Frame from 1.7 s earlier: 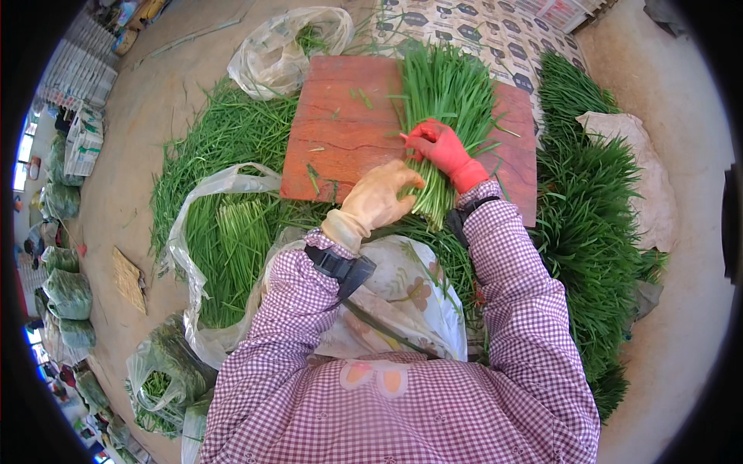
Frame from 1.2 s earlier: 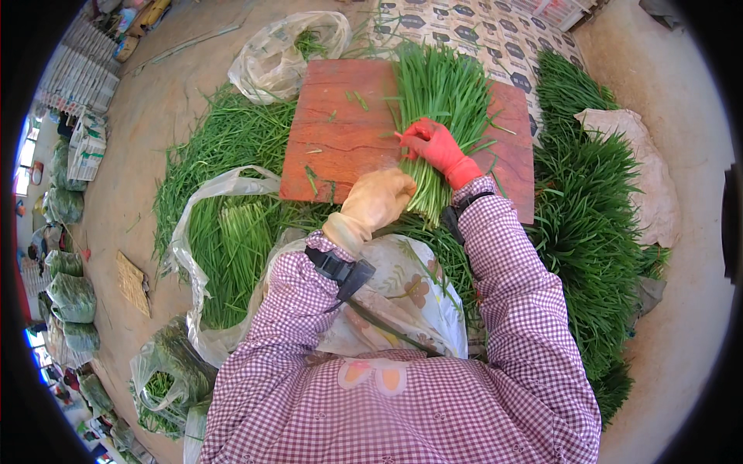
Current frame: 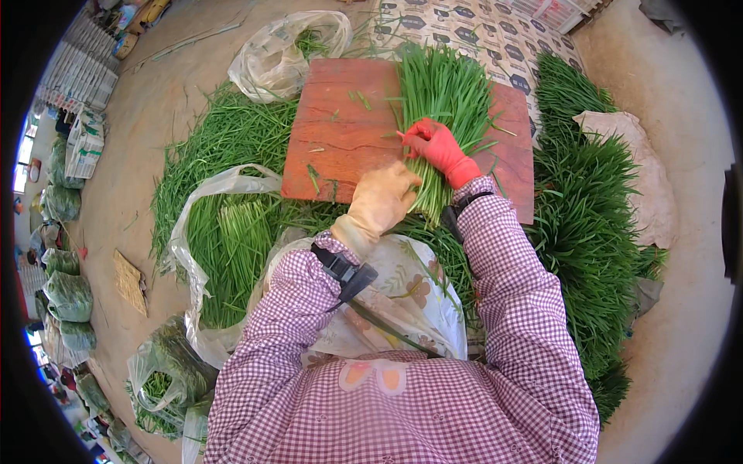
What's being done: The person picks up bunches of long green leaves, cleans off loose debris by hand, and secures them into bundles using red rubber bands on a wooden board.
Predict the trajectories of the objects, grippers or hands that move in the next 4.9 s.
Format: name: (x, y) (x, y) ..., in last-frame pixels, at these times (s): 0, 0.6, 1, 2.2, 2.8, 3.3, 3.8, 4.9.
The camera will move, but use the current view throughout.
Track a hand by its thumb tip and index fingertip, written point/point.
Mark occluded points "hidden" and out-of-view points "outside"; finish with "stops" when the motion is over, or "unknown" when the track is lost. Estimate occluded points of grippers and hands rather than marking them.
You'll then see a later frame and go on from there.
bunch of long green leaves: (440, 122) (442, 122) (440, 122) (441, 119) (453, 152) (450, 143) (468, 111) (416, 151)
red tie band: (401, 135) (403, 135) (402, 132) (404, 131) hidden hidden hidden (361, 169)
left hand: (415, 190)/(421, 177) (406, 192)/(403, 187) (292, 199)/(289, 194) (433, 170)/(404, 147) (385, 196)/(377, 123) (396, 176)/(391, 142) (436, 174)/(414, 128) (359, 191)/(357, 132)
right hand: (405, 138)/(406, 140) (406, 138)/(408, 140) (407, 137)/(409, 139) (405, 135)/(406, 138) (395, 144)/(393, 143) (359, 153)/(354, 158) (388, 131)/(388, 137) (361, 224)/(359, 220)

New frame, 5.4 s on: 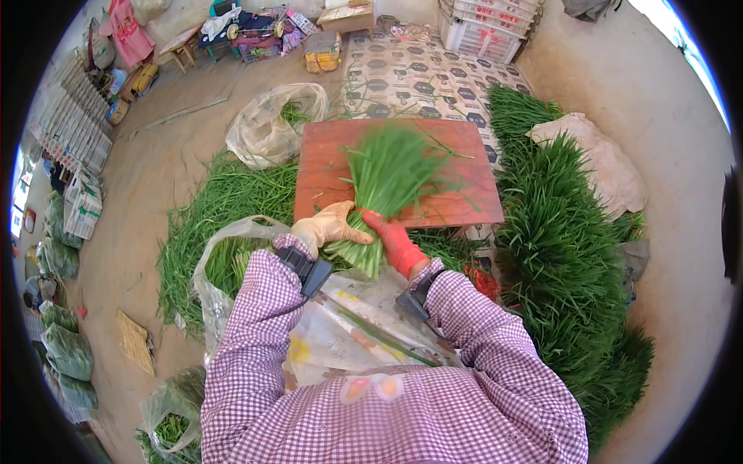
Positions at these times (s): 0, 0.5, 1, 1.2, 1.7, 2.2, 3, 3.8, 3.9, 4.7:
bunch of long green leaves: (381, 191) (307, 200) (305, 231) (308, 237) (305, 245) (306, 252) (317, 251) (344, 266) (344, 267) (370, 227)
red tie band: (349, 225) (336, 255) (343, 289) (344, 296) (343, 307) (344, 312) (352, 308) (364, 300) (364, 300) (383, 228)
left hand: (369, 241)/(355, 205) (319, 246)/(328, 220) (324, 284)/(337, 251) (323, 290)/(337, 262) (326, 300)/(338, 271) (331, 303)/(339, 273) (335, 299)/(344, 271) (349, 287)/(373, 277) (346, 288)/(371, 278) (291, 277)/(333, 256)
right hand: (367, 214)/(367, 212) (350, 233)/(344, 206) (328, 205)/(323, 181) (331, 205)/(320, 187) (328, 228)/(326, 214) (328, 226)/(320, 191) (336, 213)/(332, 211) (355, 187)/(352, 181) (365, 179)/(360, 170) (356, 218)/(351, 142)

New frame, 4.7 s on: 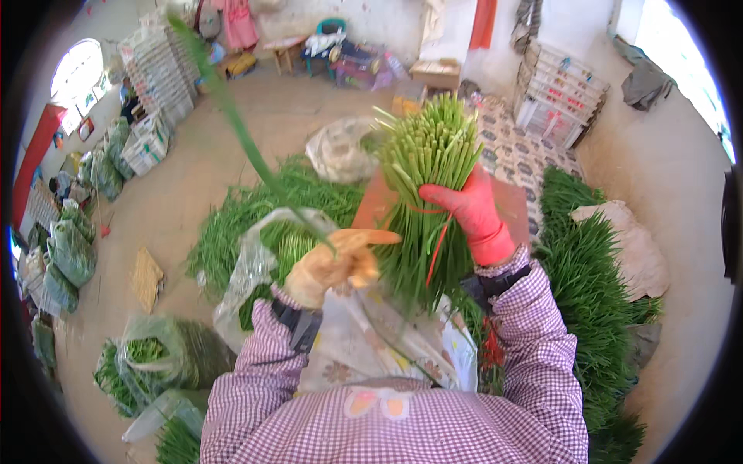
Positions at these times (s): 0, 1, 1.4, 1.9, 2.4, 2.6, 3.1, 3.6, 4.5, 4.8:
bunch of long green leaves: (425, 209) (397, 226) (398, 227) (392, 233) (390, 238) (385, 234) (341, 198) (340, 200) (325, 196) (319, 189)
red tie band: (434, 212) (400, 234) (402, 233) (391, 233) (389, 246) (426, 236) (291, 164) (292, 169) (285, 167) (303, 177)
left hand: (352, 232)/(385, 236) (414, 250)/(396, 193) (413, 245)/(407, 204) (407, 245)/(399, 201) (401, 260)/(397, 213) (398, 249)/(394, 203) (301, 171)/(305, 164) (301, 173)/(310, 166) (302, 176)/(309, 161) (307, 182)/(307, 161)
right hand: (419, 197)/(428, 149) (438, 153)/(430, 133) (432, 145)/(443, 150) (674, 52)/(661, 39) (436, 124)/(430, 95) (461, 116)/(466, 109) (474, 228)/(470, 212) (404, 203)/(399, 180) (325, 196)/(323, 160) (328, 207)/(338, 141)

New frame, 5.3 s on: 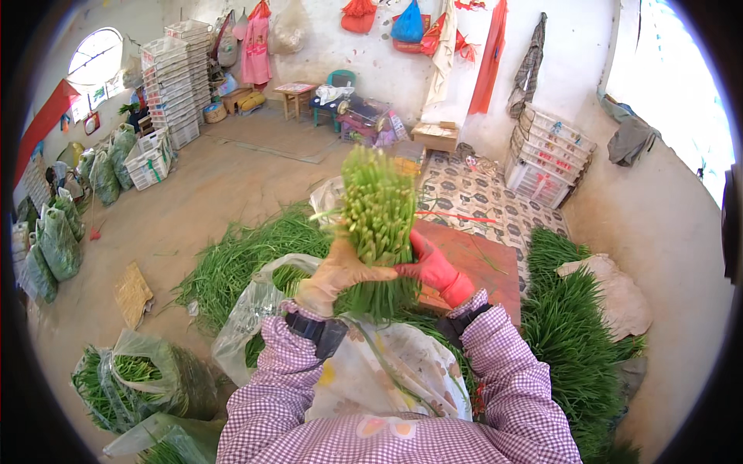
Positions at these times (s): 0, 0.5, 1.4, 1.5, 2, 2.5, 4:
bunch of long green leaves: (378, 232) (418, 236) (530, 282) (538, 289) (497, 303) (477, 305) (528, 299)
red tie band: (435, 215) (407, 247) (506, 285) (512, 292) (509, 322) (528, 305) (503, 241)
left hand: (397, 269)/(386, 215) (421, 253)/(406, 220) (520, 301)/(524, 266) (525, 309)/(534, 271) (503, 331)/(536, 299) (497, 327)/(522, 297) (510, 248)/(517, 241)
right hand: (395, 269)/(394, 223) (479, 198)/(475, 172) (512, 325)/(538, 295) (543, 326)/(557, 305) (568, 305)/(570, 296) (563, 303)/(554, 296) (544, 373)/(534, 373)

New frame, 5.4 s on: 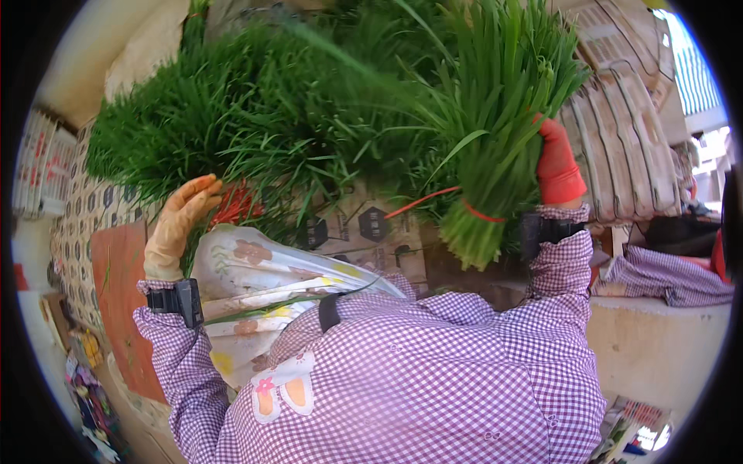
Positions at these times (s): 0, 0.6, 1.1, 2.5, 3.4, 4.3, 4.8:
bunch of long green leaves: (497, 133) (560, 222) (553, 239) (527, 221) hidden hidden hidden
red tie band: (481, 215) (527, 262) hidden hidden hidden hidden hidden
left hand: (205, 194)/(212, 178) (238, 210)/(240, 206) (230, 209)/(229, 209) (227, 215)/(227, 215) (200, 402)/(202, 395) (271, 435)/(272, 430) (281, 432)/(279, 430)
right hand: (534, 114)/(517, 101) (573, 216)/(566, 210) (543, 239)/(555, 238) (541, 223)/(554, 212) (227, 197)/(225, 198) (256, 197)/(257, 191) (242, 199)/(244, 195)

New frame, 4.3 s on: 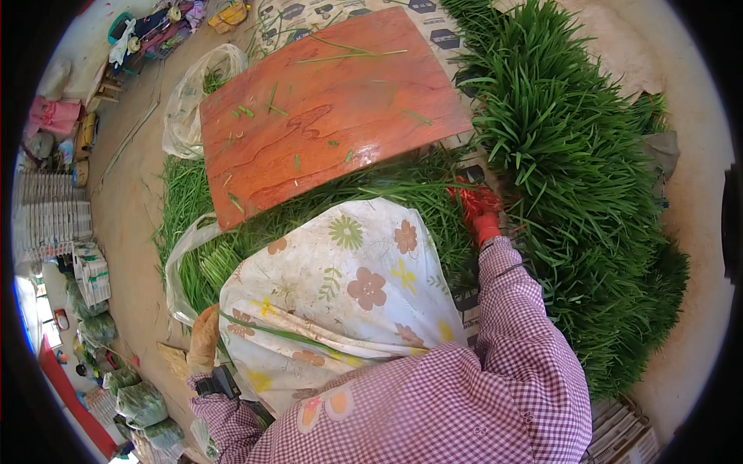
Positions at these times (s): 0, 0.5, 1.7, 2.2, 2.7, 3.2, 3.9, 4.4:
red tie band: hidden (469, 193) (298, 146) stops
bunch of long green leaves: hidden hidden (229, 274) (229, 274) (242, 265) (256, 265) (252, 257) (256, 252)
left hand: (215, 313)/(220, 304) (225, 324)/(224, 314) (260, 351)/(252, 336) (238, 295)/(231, 289) (252, 280)/(234, 278) (243, 269)/(242, 263) (233, 246)/(235, 239) (234, 235)/(221, 225)
right hand: (470, 209)/(476, 206) (467, 197)/(469, 192) (324, 132)/(328, 142) (225, 241)/(226, 238) (238, 270)/(243, 227) (258, 255)/(253, 230) (246, 237)/(244, 219) (245, 245)/(247, 210)

